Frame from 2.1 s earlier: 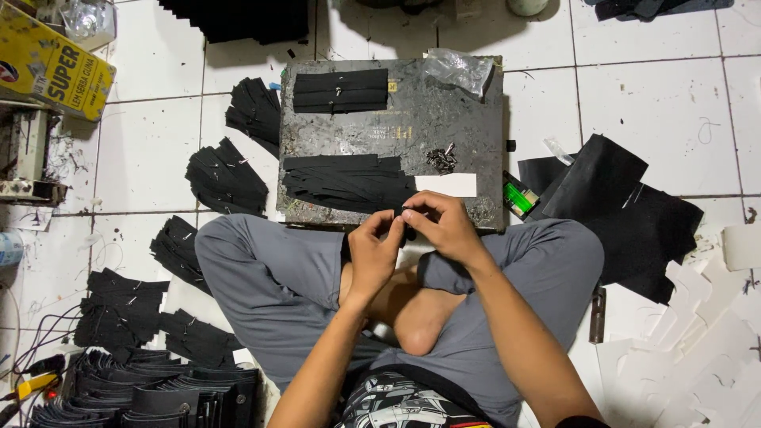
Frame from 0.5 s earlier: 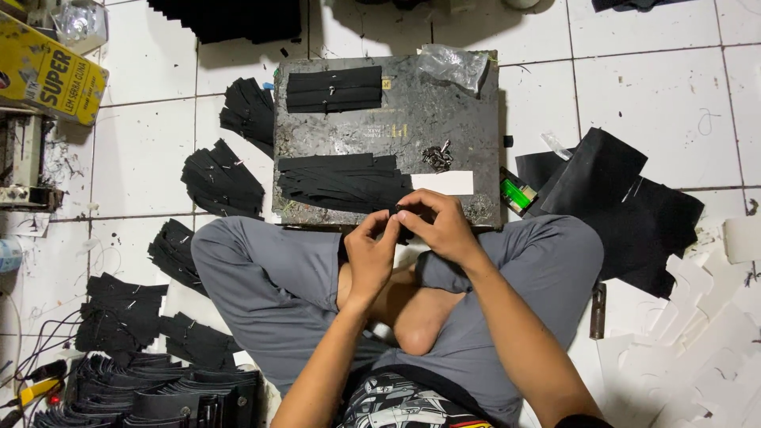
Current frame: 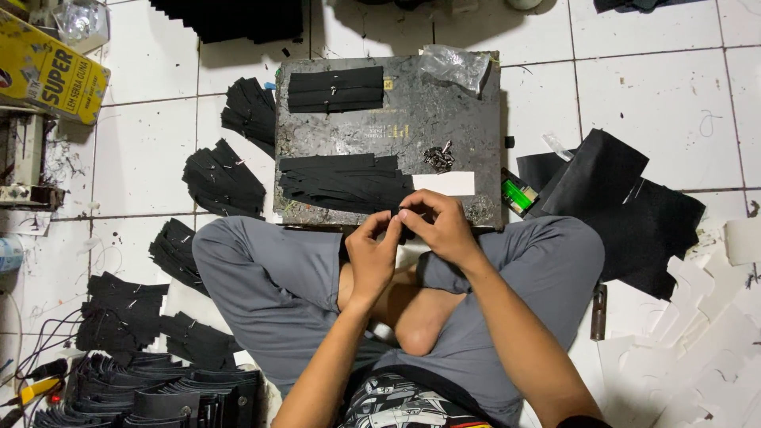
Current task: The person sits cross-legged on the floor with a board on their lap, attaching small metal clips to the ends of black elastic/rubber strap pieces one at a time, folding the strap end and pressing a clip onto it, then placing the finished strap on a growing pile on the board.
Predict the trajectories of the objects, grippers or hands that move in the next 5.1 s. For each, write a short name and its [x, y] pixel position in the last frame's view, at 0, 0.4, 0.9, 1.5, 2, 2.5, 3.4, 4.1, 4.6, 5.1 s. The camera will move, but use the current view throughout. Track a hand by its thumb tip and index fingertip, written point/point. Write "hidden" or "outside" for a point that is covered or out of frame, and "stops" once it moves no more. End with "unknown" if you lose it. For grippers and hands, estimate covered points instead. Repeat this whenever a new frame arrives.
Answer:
left hand: [397, 220]/[398, 216] [397, 219]/[398, 216] [398, 221]/[400, 216] [400, 220]/[401, 216] [399, 220]/[400, 216] [403, 221]/[404, 217] [377, 207]/[380, 203] [374, 214]/[376, 212] [371, 212]/[370, 216] [373, 214]/[374, 225]

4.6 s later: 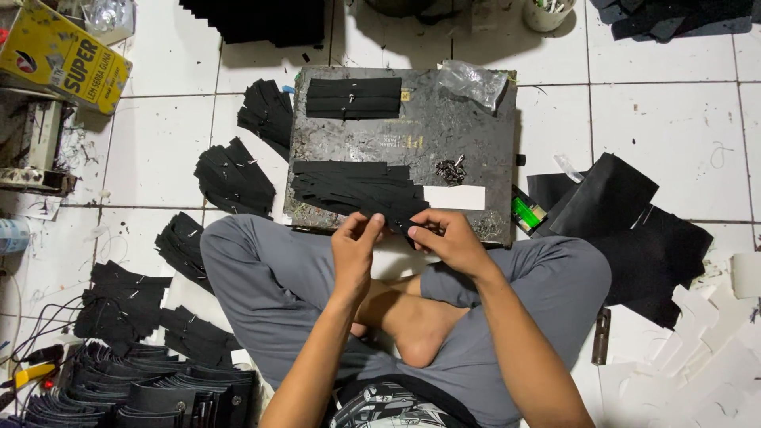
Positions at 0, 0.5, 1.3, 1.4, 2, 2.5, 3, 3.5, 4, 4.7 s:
black zipper strap: [397, 226] [398, 225] [383, 216] [374, 200] [349, 108] [352, 115] [354, 112] [348, 113] [349, 104] [349, 104]
left hand: [380, 216]/[379, 220] [382, 219]/[382, 230] [360, 214]/[360, 219] [343, 202]/[343, 206] [319, 113]/[317, 113] [306, 111]/[305, 102] [311, 112]/[310, 109] [312, 117]/[311, 115] [308, 123]/[308, 113] [305, 157]/[304, 144]
right hand: [413, 232]/[408, 228] [413, 231]/[406, 227] [415, 221]/[408, 214] [420, 209]/[416, 194] [403, 106]/[403, 89] [412, 105]/[412, 95] [416, 106]/[412, 95] [417, 107]/[416, 91] [451, 149]/[445, 136] [457, 170]/[455, 165]

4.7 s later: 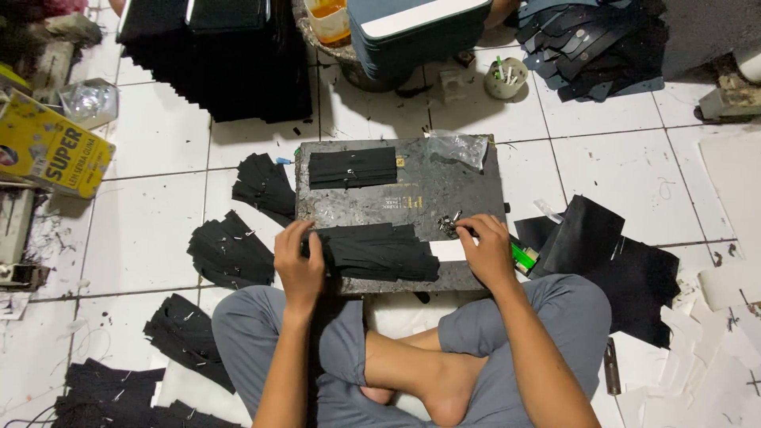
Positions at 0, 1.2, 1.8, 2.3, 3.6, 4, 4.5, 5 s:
small metal zipper slider: hidden [445, 228] [431, 256] [427, 268] hidden hidden hidden hidden
left hand: [314, 234]/[314, 223] [371, 267]/[378, 262] [431, 265]/[430, 256] [425, 269]/[422, 265] [377, 253]/[388, 237] [375, 246]/[381, 238] [368, 240]/[373, 238] [362, 243]/[372, 239]
right hand: [458, 231]/[456, 227] [454, 235]/[451, 218] [433, 260]/[433, 253] [432, 271]/[429, 266] [473, 226]/[470, 217] [461, 229]/[457, 222] [457, 231]/[452, 225] [447, 242]/[441, 232]

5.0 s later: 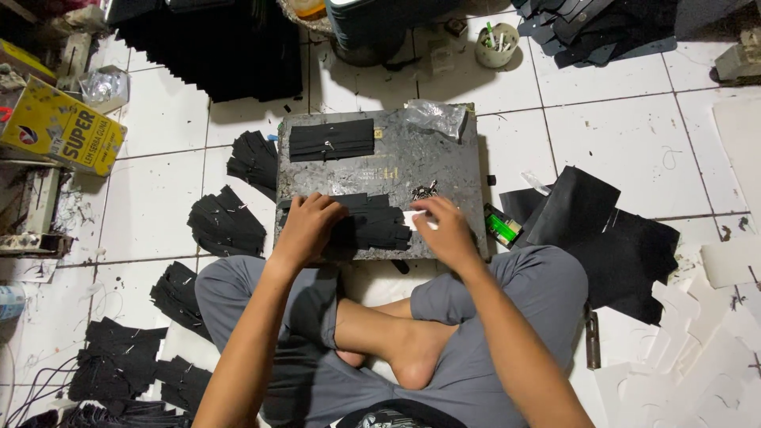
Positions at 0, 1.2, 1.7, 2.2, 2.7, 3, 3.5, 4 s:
black zipper strap: [345, 209] [386, 242] [385, 246] [383, 245] [370, 254] [374, 262] [371, 262] [362, 271]
small metal zipper slider: hidden [390, 239] [386, 241] [382, 240] [372, 249] [372, 256] [368, 258] [363, 265]
left hand: [334, 221]/[342, 216] [386, 246]/[387, 239] [381, 245]/[386, 248] [385, 245]/[385, 242] [381, 255]/[381, 250] [379, 263]/[379, 261] [375, 265]/[375, 263] [366, 272]/[368, 272]
right hand: [417, 219]/[410, 209] [398, 244]/[396, 238] [391, 247]/[389, 240] [391, 242]/[390, 237] [400, 236]/[395, 232] [434, 214]/[432, 205] [430, 206]/[428, 202] [427, 209]/[431, 201]

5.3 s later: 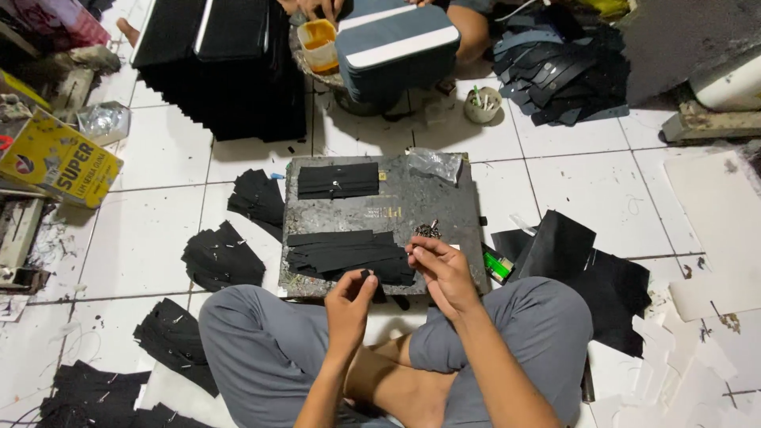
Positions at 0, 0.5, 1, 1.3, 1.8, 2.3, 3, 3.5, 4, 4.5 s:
black zipper strap: [366, 278] [391, 266] [391, 274] stops
small metal zipper slider: [370, 272] [390, 262] hidden hidden hidden hidden hidden hidden hidden hidden
small metal zipper slider: [410, 247] [400, 260] [398, 269] [396, 273] [396, 278] [396, 272] hidden hidden hidden hidden
left hand: [373, 282]/[374, 277] [392, 266]/[392, 270] [391, 272]/[390, 276] [392, 276]/[390, 279] [391, 279]/[390, 283] [395, 275]/[394, 280] [393, 273]/[395, 274] [392, 278]/[393, 278] [391, 281]/[391, 281] [391, 284]/[390, 281]
right hand: [420, 254]/[413, 241] [405, 264]/[403, 254] [402, 271]/[400, 264] [402, 275]/[400, 266] [402, 278]/[400, 270] [402, 275]/[399, 263] [404, 270]/[396, 268] [405, 270]/[396, 270] [403, 272]/[394, 274] [400, 275]/[398, 271]

